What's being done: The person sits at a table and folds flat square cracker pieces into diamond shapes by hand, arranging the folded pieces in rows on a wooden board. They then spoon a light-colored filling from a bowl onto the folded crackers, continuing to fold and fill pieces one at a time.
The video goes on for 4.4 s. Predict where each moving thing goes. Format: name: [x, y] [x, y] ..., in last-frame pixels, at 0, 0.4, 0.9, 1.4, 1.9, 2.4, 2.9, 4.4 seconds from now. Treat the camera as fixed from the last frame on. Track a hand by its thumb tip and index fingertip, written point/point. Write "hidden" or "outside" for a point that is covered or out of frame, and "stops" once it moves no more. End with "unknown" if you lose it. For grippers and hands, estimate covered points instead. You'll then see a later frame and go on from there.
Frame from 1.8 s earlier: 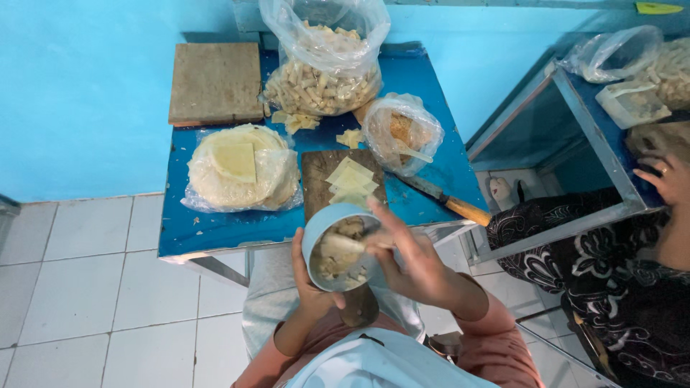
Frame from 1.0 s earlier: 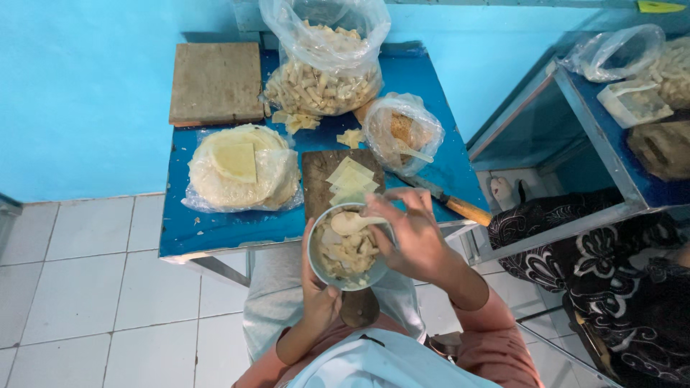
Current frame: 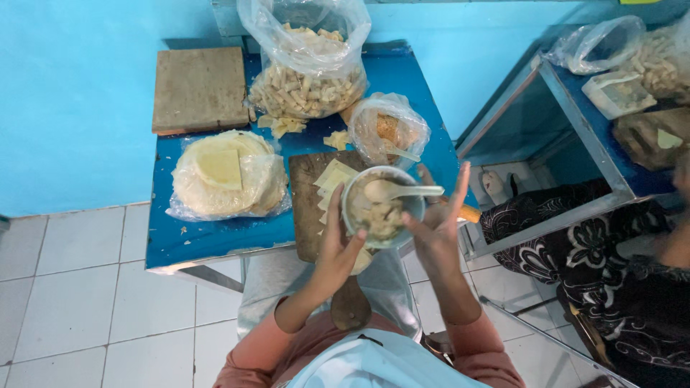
light blue bowl of paste: [382, 207] [441, 162] stops
white plastic spoon: [399, 191] [455, 148] stops
left hand: [365, 230]/[337, 185] [312, 230]/[286, 192] [306, 248]/[299, 223] [340, 279]/[336, 261] stops
right hand: [404, 218]/[468, 166] [462, 159]/[512, 127] [459, 159]/[508, 127] [432, 200]/[447, 174] [382, 245]/[376, 200] [357, 275]/[355, 233] [360, 270]/[346, 249] [363, 257]/[353, 234]

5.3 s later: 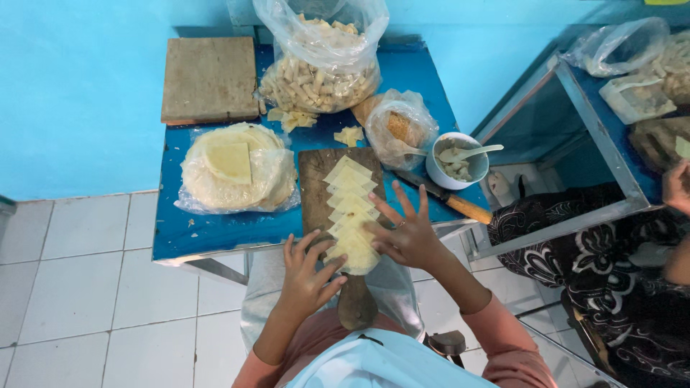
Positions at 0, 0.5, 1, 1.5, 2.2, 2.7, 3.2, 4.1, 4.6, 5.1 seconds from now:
light blue bowl of paste: [456, 161] [456, 161] [456, 161] [456, 161] [456, 161] [456, 161] [456, 161] [456, 161] [436, 169] [430, 174]
white plastic spoon: [469, 152] [469, 152] [469, 152] [469, 152] [469, 152] [469, 152] [469, 152] [469, 152] [448, 148] [443, 156]
left hand: [346, 279]/[345, 259] [347, 278]/[344, 259] [348, 280]/[342, 254] [341, 258]/[339, 239] [337, 253]/[340, 237] [336, 254]/[340, 237] [333, 256]/[338, 239] [339, 236]/[342, 220] [433, 154]/[422, 144] [416, 181]/[421, 133]
right hand: [373, 243]/[366, 228] [375, 238]/[367, 219] [373, 251]/[362, 234] [372, 243]/[363, 226] [377, 235]/[368, 221] [375, 242]/[366, 225] [438, 204]/[441, 180] [449, 192]/[449, 185] [437, 207]/[439, 199] [438, 207]/[443, 189]

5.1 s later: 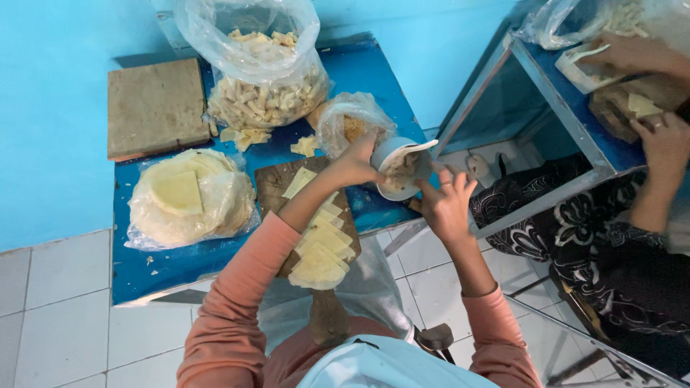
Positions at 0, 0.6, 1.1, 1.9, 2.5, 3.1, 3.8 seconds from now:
left hand: [389, 178]/[388, 129] [385, 184]/[391, 142] [393, 167]/[390, 130] [406, 147]/[390, 146] [331, 228]/[328, 204] [336, 290]/[327, 258] [333, 279]/[325, 247]
right hand: [415, 201]/[416, 183] [403, 207]/[388, 185] [411, 200]/[397, 180] [394, 193]/[395, 175] [376, 243]/[367, 234] [363, 231]/[339, 227] [350, 237]/[350, 218]

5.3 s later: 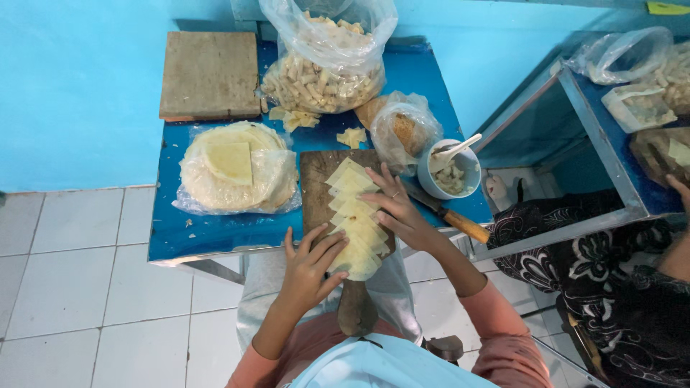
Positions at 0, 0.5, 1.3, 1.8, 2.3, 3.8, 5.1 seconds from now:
right hand: [376, 213]/[360, 202] [367, 217]/[359, 200] [368, 197]/[353, 185] [366, 202]/[357, 188] [363, 191]/[355, 174] [364, 175]/[352, 163] [411, 177]/[422, 129]

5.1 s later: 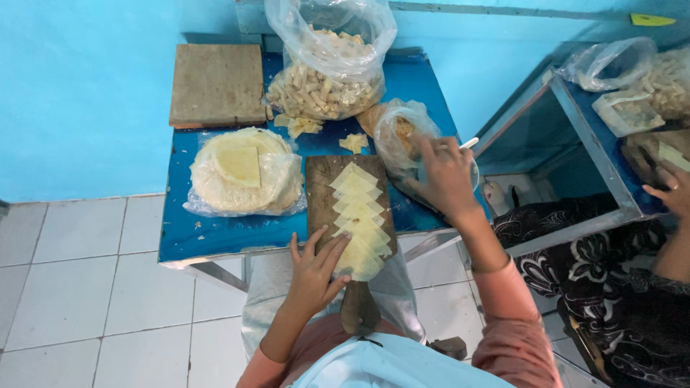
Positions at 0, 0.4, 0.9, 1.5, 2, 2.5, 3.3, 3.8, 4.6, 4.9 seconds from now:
light blue bowl of paste: [464, 171] [448, 171] [464, 176] stops
translucent plastic spoon: hidden hidden [416, 157] [414, 149] [415, 146] [425, 146] [360, 258] [358, 265] [418, 172] [418, 172]
left hand: [353, 274]/[348, 236] [352, 276]/[346, 236] [350, 276]/[343, 240] [350, 278]/[340, 238] [344, 274]/[333, 242] [339, 272]/[330, 245] [332, 270]/[336, 260] [329, 268]/[332, 258] [337, 275]/[346, 262] [336, 278]/[347, 267]
right hand: [411, 182]/[420, 135] [431, 182]/[496, 123] [428, 166]/[424, 129] [423, 147]/[426, 113] [420, 149]/[427, 128] [454, 142]/[475, 127] [393, 261]/[408, 250] [399, 285]/[404, 286] [384, 246]/[391, 219] [374, 282]/[373, 264]

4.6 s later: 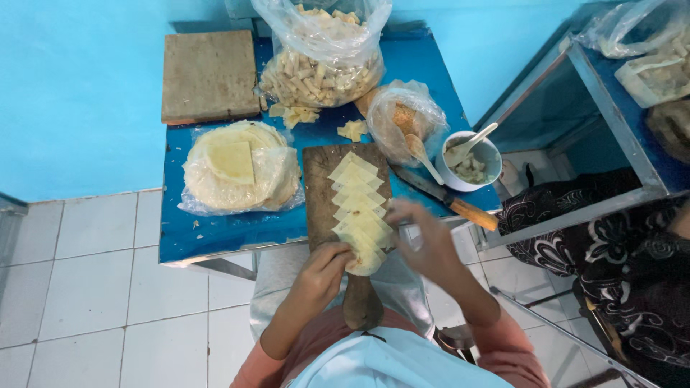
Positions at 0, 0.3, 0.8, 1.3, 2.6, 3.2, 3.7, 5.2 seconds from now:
thin pale yellow wrapper piece: [363, 261] [362, 260] [362, 261] [363, 261] [361, 258] [358, 254] [357, 251] [361, 227]
left hand: [343, 265]/[351, 253] [342, 268]/[353, 258] [346, 269]/[353, 258] [348, 268]/[354, 258] [351, 268]/[351, 257] [350, 261]/[353, 254] [351, 259]/[352, 253] [355, 240]/[346, 214]
right hand: [390, 235]/[396, 207] [381, 270]/[378, 254] [376, 260]/[380, 243] [382, 266]/[378, 255] [367, 270]/[382, 239] [362, 263]/[369, 242] [363, 257]/[363, 231] [375, 231]/[384, 193]

